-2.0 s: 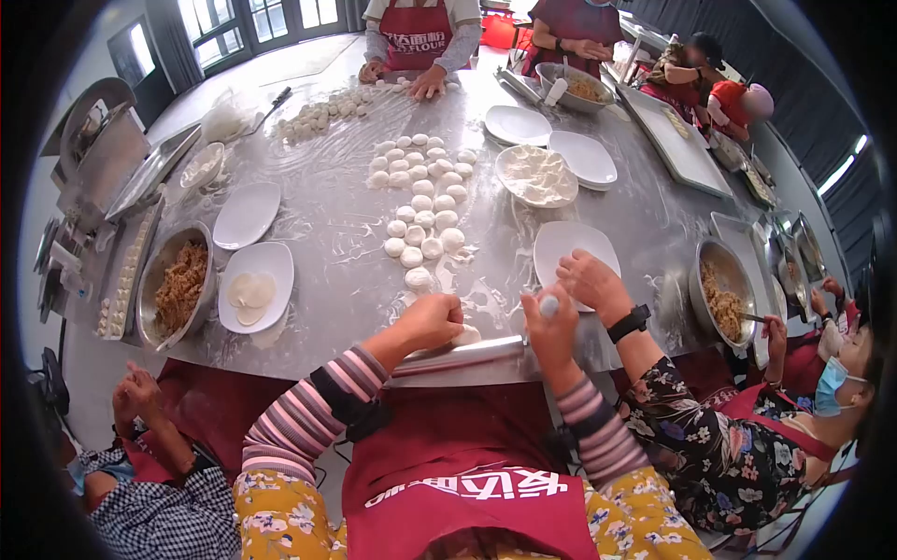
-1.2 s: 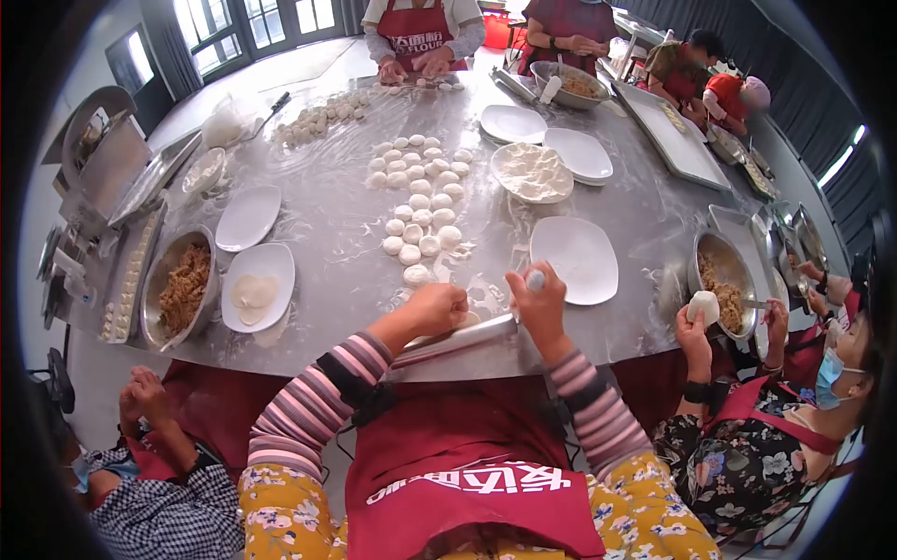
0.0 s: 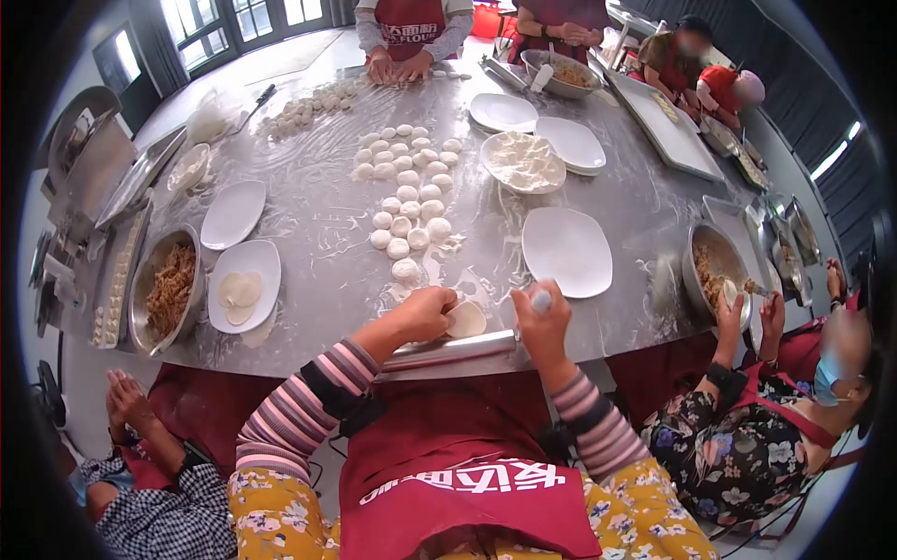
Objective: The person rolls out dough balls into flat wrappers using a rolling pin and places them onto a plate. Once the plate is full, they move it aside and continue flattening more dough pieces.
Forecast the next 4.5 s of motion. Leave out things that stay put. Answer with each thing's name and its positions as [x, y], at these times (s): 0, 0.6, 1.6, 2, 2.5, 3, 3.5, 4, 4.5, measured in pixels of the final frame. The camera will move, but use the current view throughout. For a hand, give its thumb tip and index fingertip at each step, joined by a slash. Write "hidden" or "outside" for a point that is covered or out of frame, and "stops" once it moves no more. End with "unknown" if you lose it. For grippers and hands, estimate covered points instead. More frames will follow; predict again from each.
metal rolling pin with upright handle: [455, 350] [458, 330] [452, 335] [451, 367] [447, 322] [474, 361] [454, 362] [457, 336] [462, 338]
white dough piece: [465, 319] [467, 307] [455, 315] [445, 327] [442, 303] [541, 268] [576, 244] stops
white dough piece: hidden hidden hidden hidden hidden hidden [444, 251] [444, 320] [448, 316]
left hand: [453, 318]/[450, 317] [463, 311]/[458, 309] [449, 308]/[452, 304] [444, 305]/[443, 305] [448, 302]/[437, 304] [529, 235]/[530, 233] [443, 266]/[445, 255] [461, 314]/[455, 308] [450, 308]/[443, 306]
right hand: [514, 295]/[529, 298] [500, 257]/[516, 264] [506, 265]/[524, 272] [523, 325]/[537, 332] [491, 241]/[510, 243] [517, 323]/[534, 327] [519, 315]/[535, 320] [504, 271]/[522, 276] [500, 271]/[519, 269]

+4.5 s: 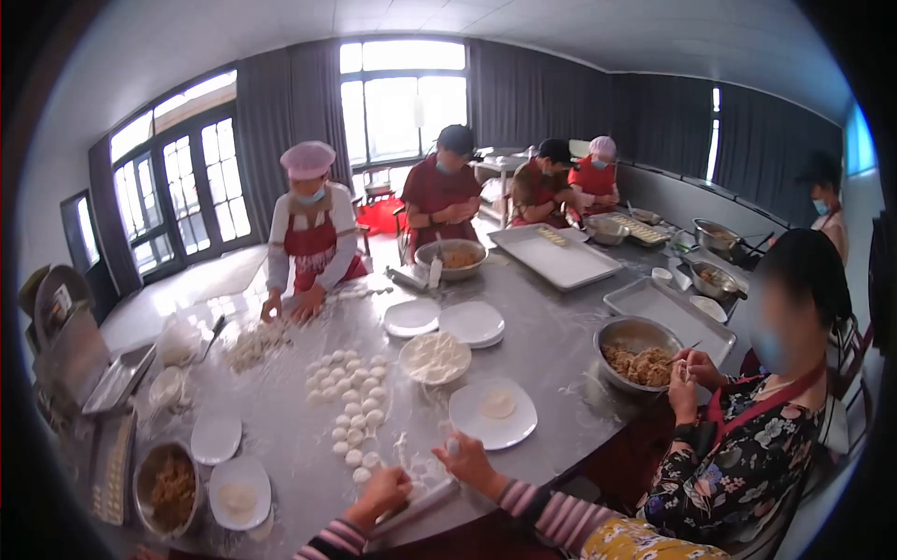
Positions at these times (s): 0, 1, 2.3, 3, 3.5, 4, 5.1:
white dough piece: [412, 493] [418, 498] [422, 479] [431, 493] [432, 493] [425, 495] [487, 415]
white dough piece: hidden hidden [361, 474] [361, 474] [361, 474] [361, 474] [367, 437]
left hand: [411, 487]/[406, 487] [402, 491]/[402, 492] [414, 479]/[412, 480] [414, 482]/[415, 482] [417, 484]/[416, 482] [412, 486]/[413, 483] [378, 459]/[373, 446]
right hand: [434, 449]/[448, 442] [447, 460]/[461, 456] [422, 433]/[436, 433] [449, 460]/[463, 457] [450, 463]/[465, 460] [450, 462]/[464, 459] [458, 475]/[473, 473]

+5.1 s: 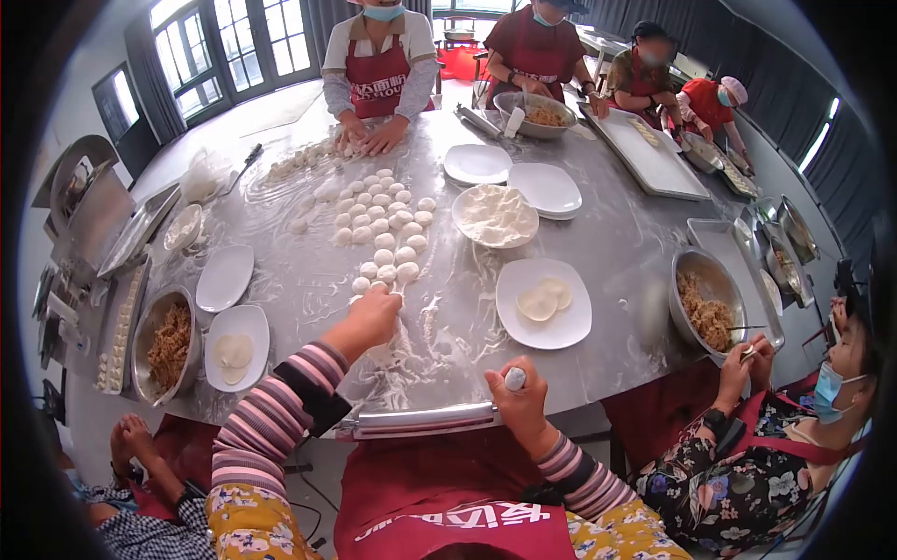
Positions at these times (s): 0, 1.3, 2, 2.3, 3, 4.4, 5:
metal rolling pin with upright handle: [432, 419] [452, 409] [456, 365] [494, 364] [432, 387] [428, 411] [424, 399]
white dough piece: [391, 298] hidden hidden hidden [423, 367] [434, 382] [434, 373]
left hand: [397, 327]/[396, 310] [423, 376]/[415, 369] [423, 360]/[419, 360] [419, 367]/[416, 366] [429, 366]/[422, 361] stops
right hand: [486, 376]/[504, 379] [474, 350]/[496, 344] [454, 317]/[476, 305] [475, 351]/[497, 338] [455, 318]/[476, 310] [476, 352]/[498, 355] [465, 332]/[486, 328]

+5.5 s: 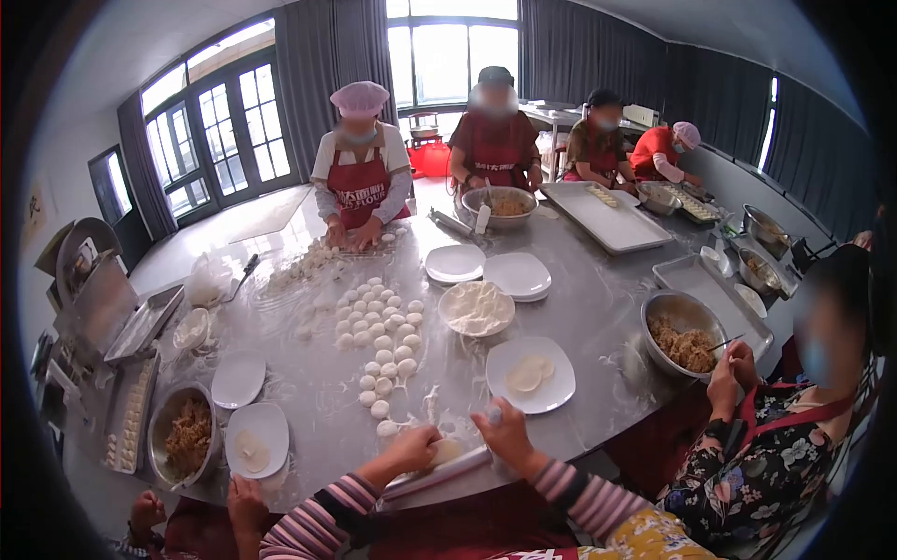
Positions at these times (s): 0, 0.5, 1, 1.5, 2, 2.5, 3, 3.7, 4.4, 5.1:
white dough piece: [446, 452] [435, 449] [435, 449] [435, 449] [441, 455] [444, 454] [441, 451] [488, 398] [527, 376] [527, 376]
white dough piece: [387, 428] [387, 428] [387, 428] [387, 428] [387, 428] [387, 428] [387, 428] [387, 428] [379, 412] [431, 455]
left hand: [437, 447]/[437, 445] [408, 425]/[403, 408] unknown
right hand: [472, 417]/[488, 409] [487, 423]/[501, 429] [481, 424]/[496, 428] [497, 420]/[498, 410] [487, 434]/[502, 436] [476, 421]/[491, 420] [482, 438]/[499, 434] [484, 435]/[500, 432] [483, 432]/[499, 431] [481, 439]/[496, 437]

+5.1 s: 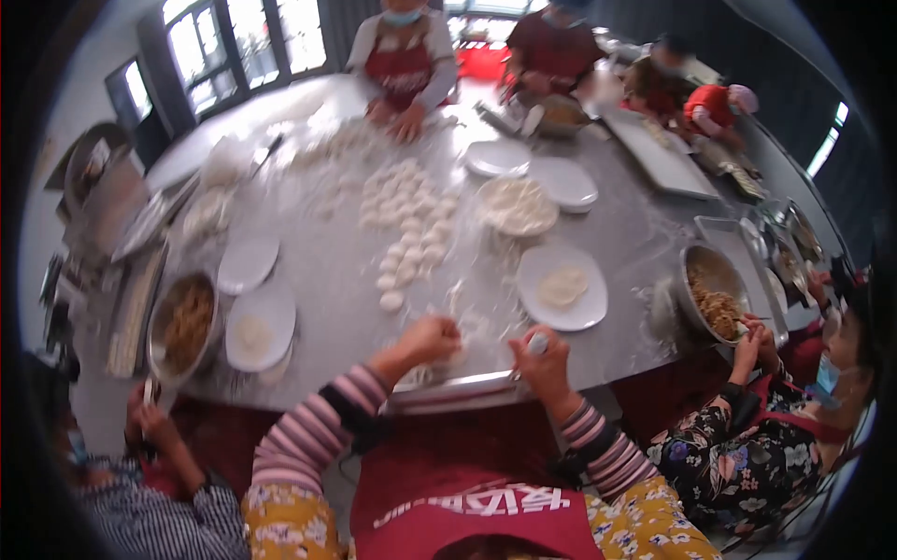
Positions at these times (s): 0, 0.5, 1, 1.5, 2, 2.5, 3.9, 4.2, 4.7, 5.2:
metal rolling pin with upright handle: [455, 388] [454, 376] [453, 387] [465, 383] [461, 381] [464, 372] [452, 393] [450, 369] [451, 378] [455, 379]
white dough piece: [448, 356] [446, 359] [450, 362] [451, 366] [454, 360] [458, 358] [456, 358] [461, 347] [460, 357] [468, 358]
right hand: [506, 346]/[522, 346] [505, 322]/[521, 324] [504, 324]/[523, 328] [512, 323]/[526, 333] [512, 318]/[525, 326] [508, 309]/[522, 317] [508, 337]/[525, 341] [491, 312]/[509, 310] [497, 321]/[515, 323] [500, 324]/[518, 324]

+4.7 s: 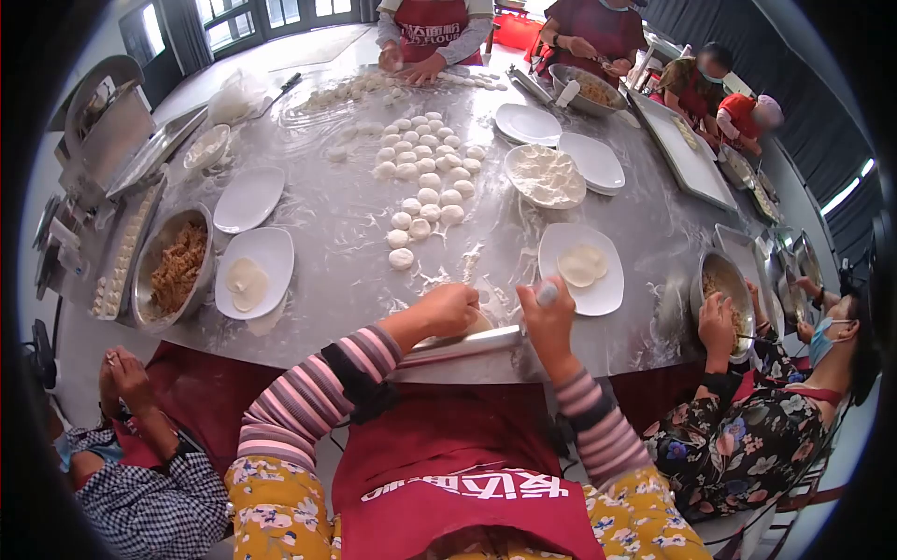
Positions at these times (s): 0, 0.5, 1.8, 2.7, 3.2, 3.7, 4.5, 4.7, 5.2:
metal rolling pin with upright handle: [464, 346] [470, 348] [472, 331] [470, 346] [467, 356] [467, 353] [469, 355] [476, 330] [475, 322]
white dough piece: [475, 325] [482, 327] [583, 261] [583, 261] [583, 261] hidden hidden hidden hidden
white dough piece: [401, 258] [401, 258] [465, 315] [476, 326] [484, 323] [483, 322] [483, 321] [488, 309] [488, 304]
right hand: [520, 291]/[538, 296] [523, 295]/[543, 297] [519, 276]/[538, 279] [526, 287]/[544, 288] [528, 302]/[547, 304] [533, 299]/[549, 304] [530, 298]/[549, 301] [520, 271]/[540, 272] [517, 266]/[537, 267]

